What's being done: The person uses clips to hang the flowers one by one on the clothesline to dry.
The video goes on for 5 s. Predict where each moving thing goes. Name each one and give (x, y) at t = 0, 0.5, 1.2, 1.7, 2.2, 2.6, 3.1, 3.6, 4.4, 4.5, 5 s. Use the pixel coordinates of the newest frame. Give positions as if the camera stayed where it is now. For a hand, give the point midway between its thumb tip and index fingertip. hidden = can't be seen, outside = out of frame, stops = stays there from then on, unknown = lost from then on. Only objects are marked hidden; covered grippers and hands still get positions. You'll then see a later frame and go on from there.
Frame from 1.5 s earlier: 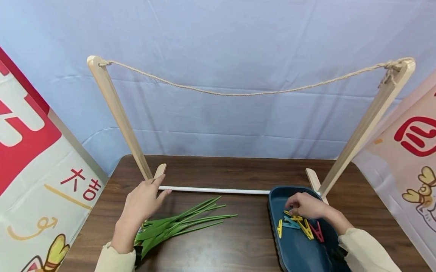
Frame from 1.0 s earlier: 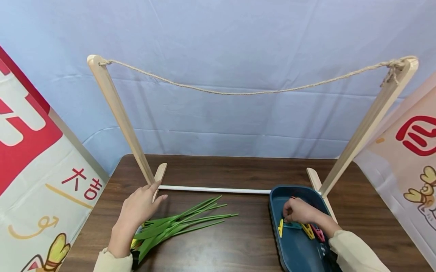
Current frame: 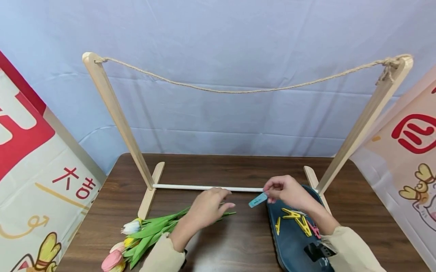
light blue clothespin: (258, 200) (245, 201) (242, 194) (260, 186) (265, 188) (266, 187) (270, 187) (270, 186) (266, 182) (263, 178) (225, 143)
pink tulip: (155, 227) (155, 227) (155, 227) (155, 227) (158, 226) (158, 224) (158, 222) (148, 185) (155, 141) (155, 141) (155, 137)
left hand: (237, 200) (242, 208) (235, 197) (183, 203) (172, 224) (174, 212) (171, 212) (155, 179) (156, 136) stops
right hand: (270, 192) (256, 194) (255, 192) (273, 185) (277, 188) (279, 187) (283, 186) (283, 186) (279, 181) (275, 177) (239, 144)

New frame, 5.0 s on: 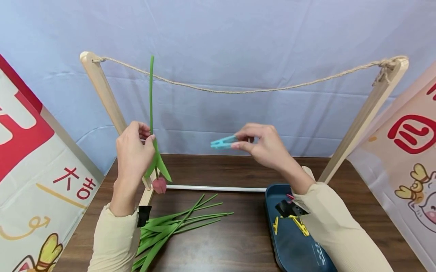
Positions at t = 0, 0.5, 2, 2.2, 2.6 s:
light blue clothespin: (223, 143) (192, 98) (172, 88) (170, 89) (174, 90)
pink tulip: (153, 138) (154, 136) (161, 141) stops
left hand: (155, 133) (156, 131) (164, 139) stops
right hand: (238, 144) (208, 101) (188, 87) (185, 88) (194, 85)

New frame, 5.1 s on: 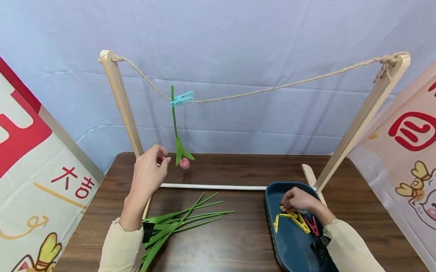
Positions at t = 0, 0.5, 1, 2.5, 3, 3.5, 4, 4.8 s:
yellow clothespin: (288, 212) (292, 209) (285, 209) (265, 185) (242, 185) (236, 181) (249, 181) (261, 184)
left hand: (173, 157) (174, 159) (175, 161) (224, 183) (240, 191) (234, 187) (202, 192) (183, 219)
right hand: (289, 206) (294, 202) (289, 203) (274, 180) (252, 179) (249, 180) (261, 179) (274, 181)

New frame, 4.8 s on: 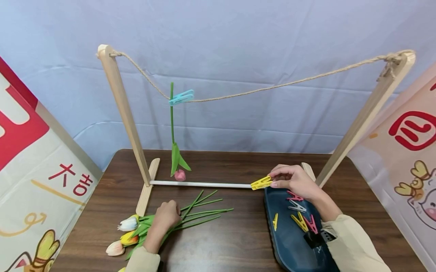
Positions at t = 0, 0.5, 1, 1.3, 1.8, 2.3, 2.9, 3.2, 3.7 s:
yellow clothespin: (262, 183) (264, 184) (265, 183) (265, 183) (267, 181) (257, 161) (221, 108) (210, 89) (205, 97)
yellow tulip: (172, 225) (174, 224) (172, 208) (184, 182) (196, 144) (197, 139) (194, 138) (192, 138) (191, 138)
left hand: (182, 217) (182, 218) (183, 197) (192, 172) (200, 136) (202, 131) (200, 130) stops
right hand: (274, 180) (276, 181) (276, 180) (278, 179) (279, 178) (270, 159) (236, 104) (223, 87) (218, 94)

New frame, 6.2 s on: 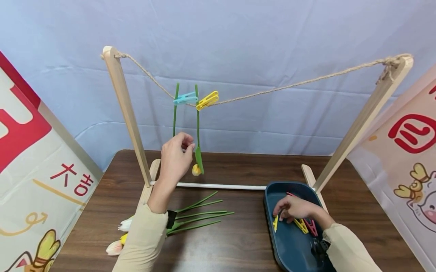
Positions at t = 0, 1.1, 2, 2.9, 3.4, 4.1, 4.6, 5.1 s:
yellow clothespin: (276, 223) (270, 183) (245, 180) (252, 181) (266, 181) (270, 183) stops
orange-red tulip: (177, 223) (177, 223) (177, 223) (177, 223) (177, 223) (176, 221) (179, 199) (189, 168)
left hand: (199, 143) (218, 164) (244, 185) (219, 183) (194, 210) (189, 219) (186, 198) (194, 168)
right hand: (283, 215) (285, 180) (260, 176) (265, 179) (279, 179) (283, 182) stops

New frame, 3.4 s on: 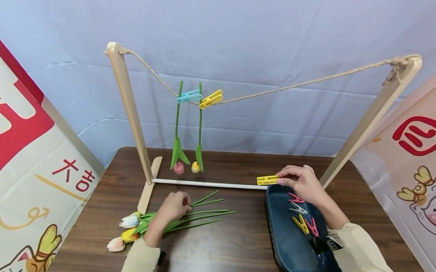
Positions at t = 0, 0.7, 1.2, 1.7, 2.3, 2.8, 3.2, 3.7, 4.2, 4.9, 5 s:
yellow clothespin: (268, 181) (272, 183) (273, 184) (274, 184) (274, 182) (261, 144) (241, 100) (235, 97) (231, 102) stops
orange-red tulip: (176, 222) (178, 219) (181, 197) (191, 166) (214, 148) (213, 147) (213, 147) (212, 147) (212, 148) (209, 148) (208, 147)
left hand: (195, 207) (190, 217) (187, 196) (196, 166) (220, 146) (219, 145) (220, 145) (219, 146) (218, 147) (216, 145) (215, 144)
right hand: (281, 179) (285, 182) (286, 182) (287, 182) (287, 181) (276, 143) (257, 99) (249, 95) (245, 99) (246, 99) (248, 105)

